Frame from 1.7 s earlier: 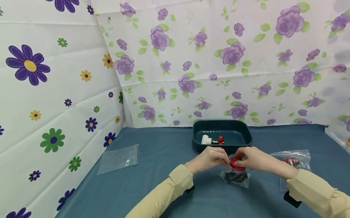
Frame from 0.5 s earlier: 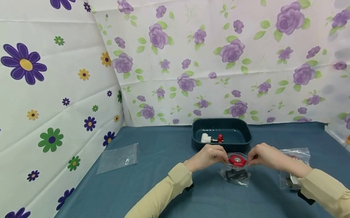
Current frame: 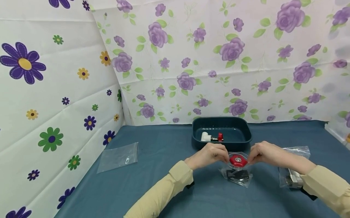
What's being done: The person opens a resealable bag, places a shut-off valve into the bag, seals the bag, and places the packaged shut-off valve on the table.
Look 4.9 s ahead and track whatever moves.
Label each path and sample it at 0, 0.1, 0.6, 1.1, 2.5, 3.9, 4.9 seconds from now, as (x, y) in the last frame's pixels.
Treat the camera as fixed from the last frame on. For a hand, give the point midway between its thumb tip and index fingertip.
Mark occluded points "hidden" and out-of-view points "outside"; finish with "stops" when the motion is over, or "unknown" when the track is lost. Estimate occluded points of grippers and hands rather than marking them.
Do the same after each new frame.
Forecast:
clear resealable bag: (237, 170) (237, 170) (237, 169) (237, 169) (236, 163) stops
left hand: (224, 160) (224, 161) (226, 163) (224, 160) (225, 150) (220, 144) (217, 145)
right hand: (244, 163) (245, 163) (242, 164) (245, 159) (250, 148) (243, 150) (246, 151)

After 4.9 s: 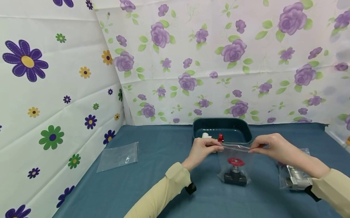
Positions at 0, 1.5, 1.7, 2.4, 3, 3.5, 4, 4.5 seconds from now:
right hand: (247, 152) (233, 144) (228, 145) stops

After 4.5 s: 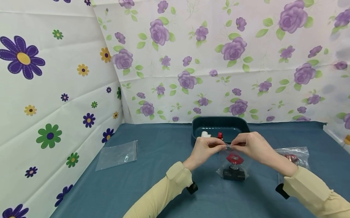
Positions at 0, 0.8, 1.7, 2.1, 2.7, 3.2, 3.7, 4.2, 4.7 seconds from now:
right hand: (228, 146) (227, 147) (231, 147) (230, 147) (234, 148) (234, 147) (238, 148) (238, 147) (244, 148)

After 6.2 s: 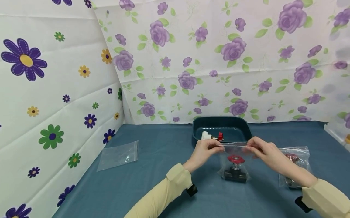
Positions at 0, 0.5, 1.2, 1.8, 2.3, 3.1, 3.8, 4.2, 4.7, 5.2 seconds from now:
dark shut-off valve with red handwheel: (236, 169) (237, 171) (247, 170) (253, 175) (254, 177) stops
clear resealable bag: (235, 163) (236, 164) (246, 160) (250, 165) (251, 167) stops
left hand: (220, 147) (219, 146) (196, 141) (166, 141) (151, 141) (134, 139) (131, 147) stops
right hand: (243, 147) (245, 145) (253, 140) (254, 144) (255, 144) (253, 144) (250, 146) (251, 146) stops

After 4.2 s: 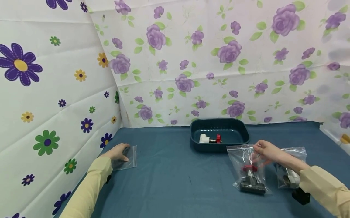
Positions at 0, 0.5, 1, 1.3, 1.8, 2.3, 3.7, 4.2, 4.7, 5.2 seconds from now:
clear resealable bag: (119, 160) (119, 160) (120, 158) (120, 158) (120, 154) (124, 150) (160, 150) (178, 151) (198, 150) (207, 151)
left hand: (129, 152) (130, 152) (131, 153) (130, 152) (128, 147) (133, 141) (165, 138) (181, 139) (196, 138) (205, 139)
right hand: (249, 147) (250, 148) (251, 148) (250, 148) (250, 148) (253, 145) (249, 133) (242, 132) (234, 132) (227, 135)

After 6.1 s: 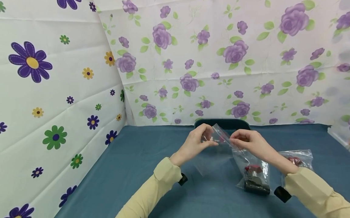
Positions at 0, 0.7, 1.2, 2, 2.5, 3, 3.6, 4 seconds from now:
clear resealable bag: (215, 150) (216, 152) (216, 153) (217, 154) (220, 153) (221, 154) (221, 153) (222, 156)
left hand: (212, 138) (216, 137) (217, 140) (216, 145) (219, 157) (221, 159) (213, 144) (214, 151)

